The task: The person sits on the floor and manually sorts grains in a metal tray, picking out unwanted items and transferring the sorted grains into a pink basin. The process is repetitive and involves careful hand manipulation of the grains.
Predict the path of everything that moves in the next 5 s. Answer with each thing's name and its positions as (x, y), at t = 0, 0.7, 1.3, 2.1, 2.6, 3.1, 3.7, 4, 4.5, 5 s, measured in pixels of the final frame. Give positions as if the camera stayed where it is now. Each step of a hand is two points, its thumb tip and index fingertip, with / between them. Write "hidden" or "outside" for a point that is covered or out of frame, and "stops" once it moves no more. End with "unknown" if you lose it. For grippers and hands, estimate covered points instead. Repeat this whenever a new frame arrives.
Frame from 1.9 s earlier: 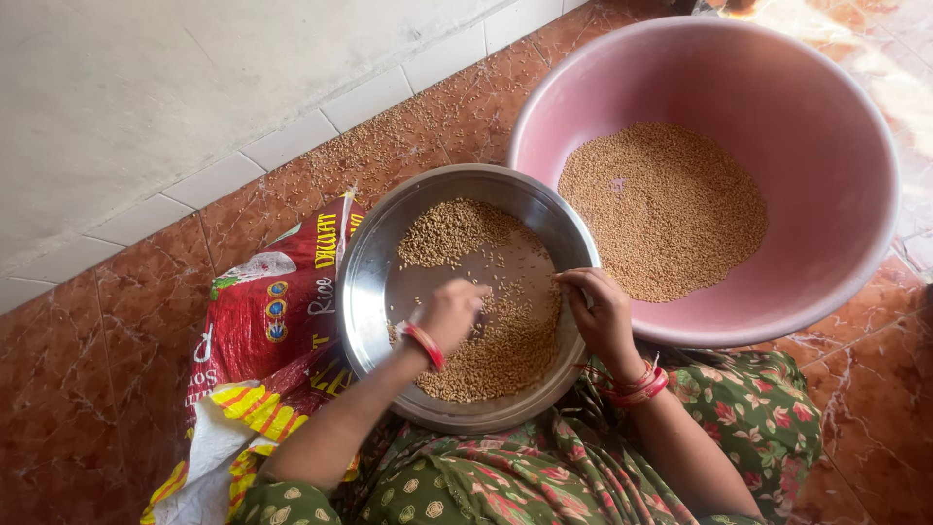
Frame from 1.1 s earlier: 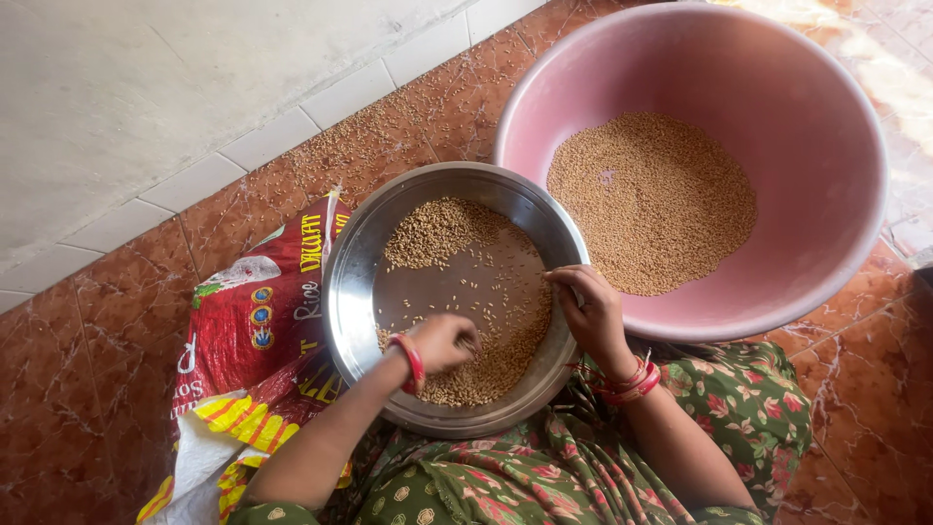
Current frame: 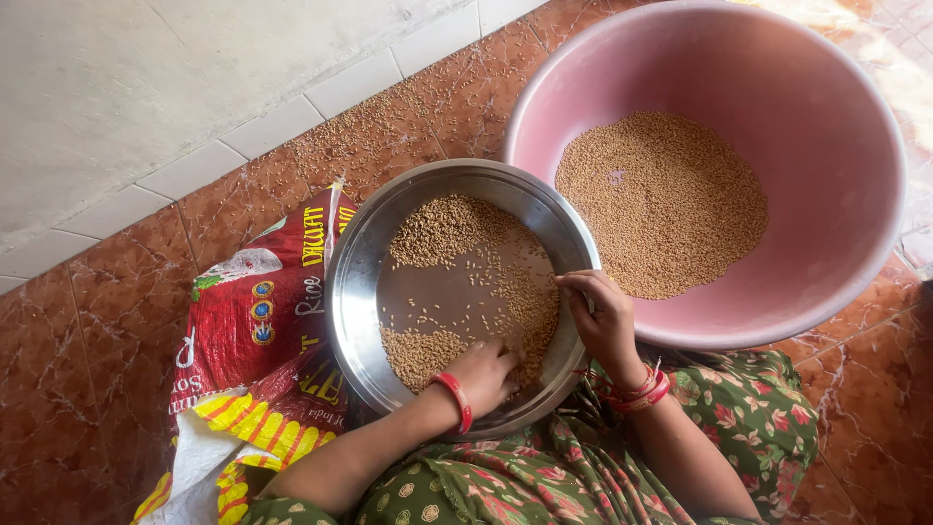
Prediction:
left hand: (506, 385)/(513, 357) (406, 285)/(413, 273) (387, 282)/(390, 280) (400, 290)/(396, 278) (440, 288)/(444, 280) (483, 274)/(479, 272) (525, 254)/(522, 241) (492, 368)/(504, 363) (419, 276)/(425, 260) (439, 337)/(432, 321)

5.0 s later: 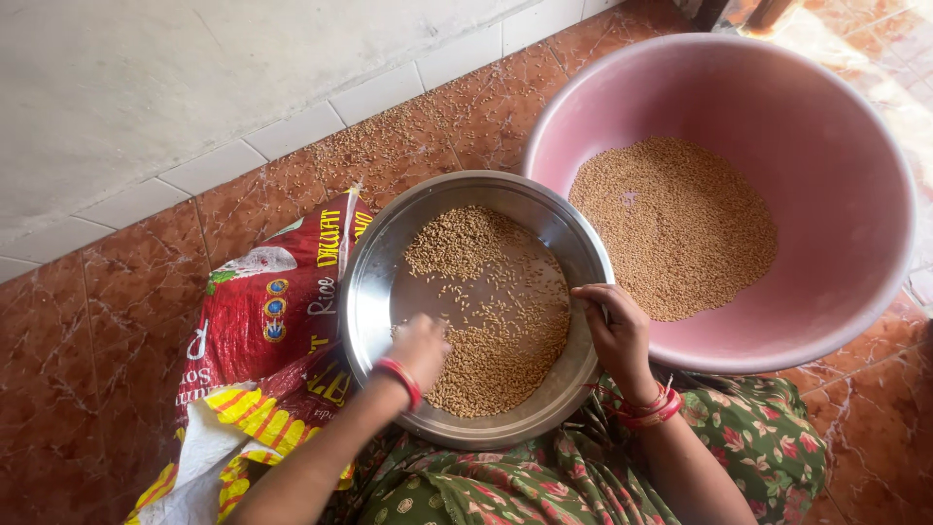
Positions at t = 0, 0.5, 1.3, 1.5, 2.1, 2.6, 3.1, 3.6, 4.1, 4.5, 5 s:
left hand: (448, 342)/(442, 325) (444, 299)/(447, 290) (512, 259)/(514, 260) (536, 257)/(536, 257) (445, 328)/(449, 325) (414, 272)/(418, 266) (422, 274)/(419, 254) (473, 380)/(479, 380) (441, 302)/(447, 298) (470, 290)/(466, 289) (468, 287)/(466, 289)

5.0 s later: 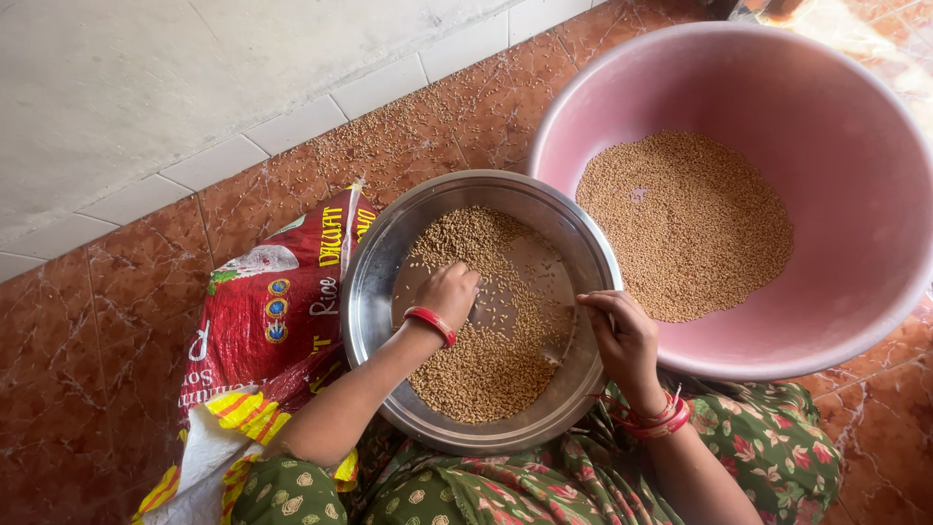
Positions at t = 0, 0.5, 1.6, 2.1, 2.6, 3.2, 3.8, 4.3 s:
left hand: (473, 286)/(471, 288) (479, 283)/(477, 284) (492, 289)/(487, 287) (455, 255)/(454, 253) (475, 280)/(469, 281) (474, 281)/(471, 279) (478, 277)/(476, 277) (479, 282)/(479, 277)

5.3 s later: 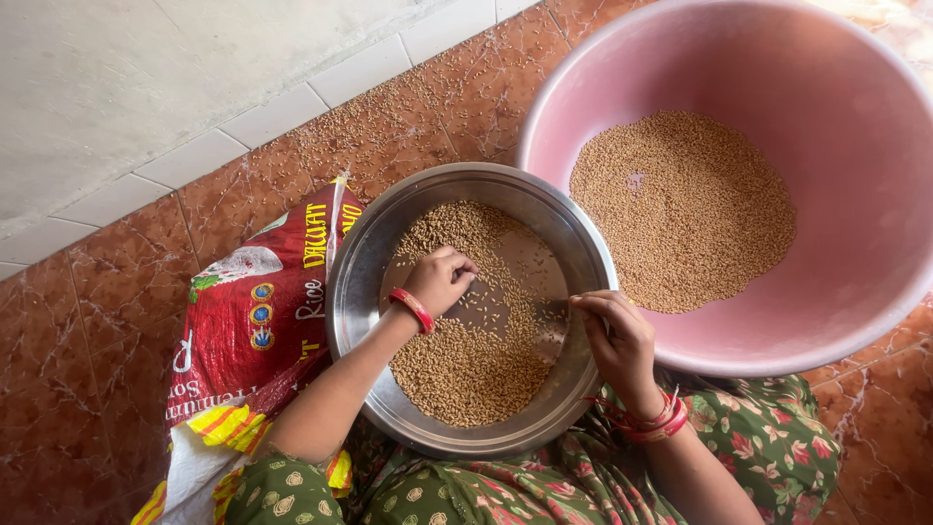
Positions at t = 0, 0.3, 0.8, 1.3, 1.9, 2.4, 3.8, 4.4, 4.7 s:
left hand: (471, 275)/(471, 274) (470, 273)/(470, 270) (459, 277)/(458, 274) (460, 275)/(463, 271) (471, 271)/(468, 272) (471, 271)/(469, 272) (453, 281)/(454, 277) (458, 279)/(457, 276) (444, 273)/(445, 271)

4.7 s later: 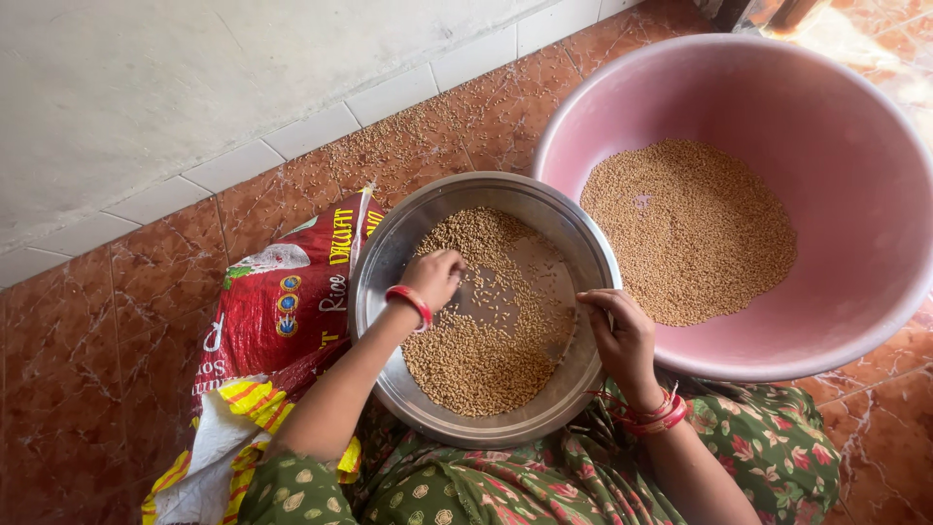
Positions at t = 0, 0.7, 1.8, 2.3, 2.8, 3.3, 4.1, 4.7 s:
small batch of wheat grains: (484, 330) (487, 331) (490, 334) (488, 329) (491, 327) (487, 326) (464, 335) (464, 330)
left hand: (459, 274)/(459, 273) (465, 295)/(462, 295) (514, 302)/(509, 299) (398, 207)/(380, 176) (502, 354)/(519, 327) (547, 363)/(556, 328) (389, 291)/(399, 273) (380, 294)/(387, 276)
right hand: (589, 304)/(585, 296) (589, 307)/(585, 298) (592, 306)/(585, 294) (595, 304)/(589, 295) (588, 303)/(582, 296) (592, 307)/(586, 298) (592, 300)/(585, 290) (558, 315)/(554, 301)

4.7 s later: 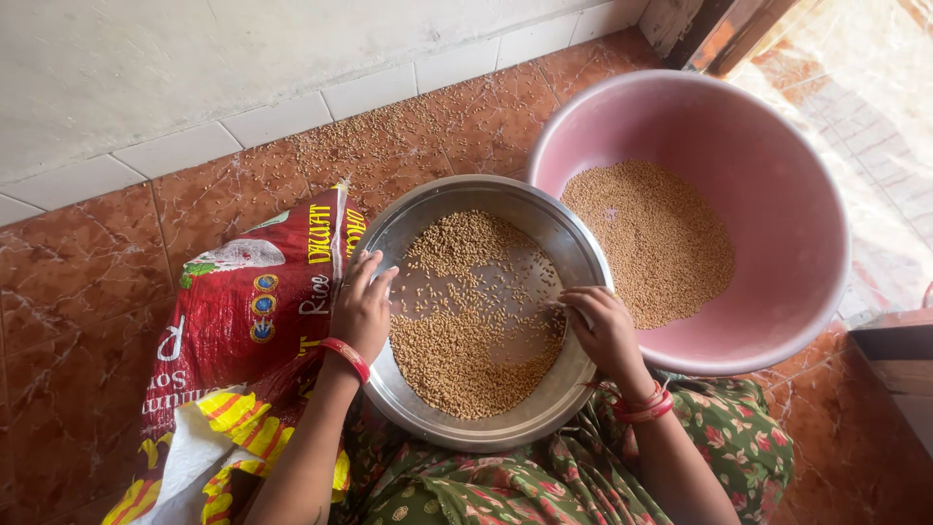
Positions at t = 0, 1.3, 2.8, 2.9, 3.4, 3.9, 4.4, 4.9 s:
round steel tray: (478, 312) (488, 308) (488, 308) (492, 305) (501, 297) stops
left hand: (382, 289)/(391, 270) (385, 270)/(369, 232) (397, 262)/(396, 241) (434, 272)/(439, 264) (481, 282)/(476, 279) (509, 296)/(509, 293) (509, 294)/(506, 300) (517, 308)/(515, 304)
right hand: (566, 311)/(562, 298) (500, 322)/(495, 273) (587, 320)/(584, 306) (590, 325)/(588, 313) (607, 329)/(603, 320) (607, 335)/(602, 326) stops

